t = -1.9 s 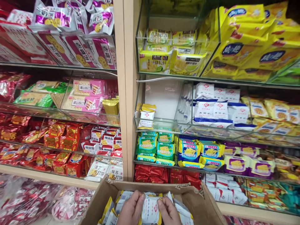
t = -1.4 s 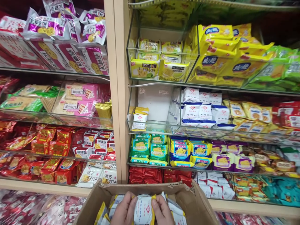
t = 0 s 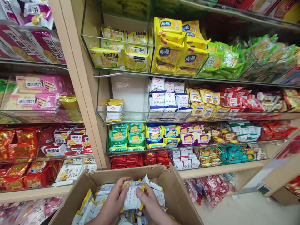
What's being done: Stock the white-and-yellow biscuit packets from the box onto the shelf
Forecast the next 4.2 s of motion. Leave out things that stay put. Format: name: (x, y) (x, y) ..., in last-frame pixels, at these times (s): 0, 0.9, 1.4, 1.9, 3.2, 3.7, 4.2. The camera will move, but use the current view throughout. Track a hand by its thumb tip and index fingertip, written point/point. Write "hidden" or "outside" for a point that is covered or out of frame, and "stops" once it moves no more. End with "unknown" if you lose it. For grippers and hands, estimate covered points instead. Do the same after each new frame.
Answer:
white-and-yellow biscuit packet: (133, 196) (132, 189) (132, 183) (130, 168) (114, 110) stops
left hand: (132, 183)/(131, 178) (131, 190)/(133, 188) (128, 188)/(130, 179) (120, 177)/(124, 170) (126, 194)/(128, 188) (123, 214)/(129, 205) outside/(128, 219)
right hand: (137, 188)/(136, 189) (131, 190)/(135, 186) (134, 182)/(136, 178) (132, 168)/(134, 166) (112, 116)/(113, 111) (100, 125)/(104, 130) (129, 223)/(125, 218)

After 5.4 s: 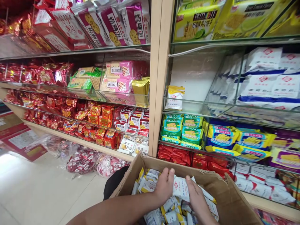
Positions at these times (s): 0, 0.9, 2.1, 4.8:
left hand: (173, 169)/(172, 178) (175, 168)/(173, 176) (179, 171)/(172, 178) unknown
right hand: (186, 177)/(179, 181) (191, 176)/(186, 181) (176, 188)/(173, 178) unknown

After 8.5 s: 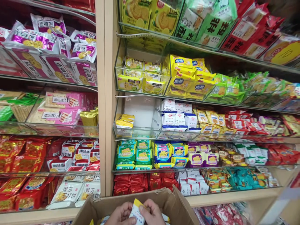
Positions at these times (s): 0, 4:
white-and-yellow biscuit packet: (137, 213) (137, 126)
right hand: (141, 206)/(143, 213) (139, 125)/(140, 123)

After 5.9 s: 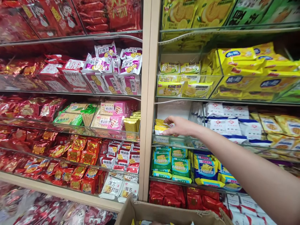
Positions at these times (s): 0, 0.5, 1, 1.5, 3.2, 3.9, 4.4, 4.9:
white-and-yellow biscuit packet: hidden hidden outside (183, 218) (187, 130) (172, 127) stops
right hand: (162, 134)/(164, 124) outside outside (188, 204)/(193, 217) (193, 136)/(194, 128) (172, 133)/(174, 123) (174, 120)/(176, 112) outside

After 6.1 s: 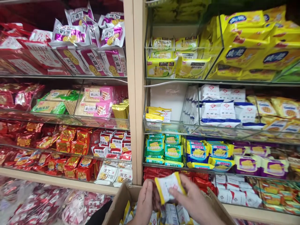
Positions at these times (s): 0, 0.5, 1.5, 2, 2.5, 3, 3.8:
white-and-yellow biscuit packet: (170, 187) (173, 110) (175, 115) stops
left hand: (154, 181)/(157, 191) (159, 185)/(161, 189) (164, 195)/(165, 197) (168, 209)/(169, 219) outside (171, 211)/(170, 205) (161, 188)/(160, 194)
right hand: (168, 191)/(168, 186) (178, 107)/(175, 108) (176, 111)/(174, 106) (162, 218)/(165, 220) (176, 224)/(174, 222) (166, 191)/(166, 195) (169, 188)/(168, 199)

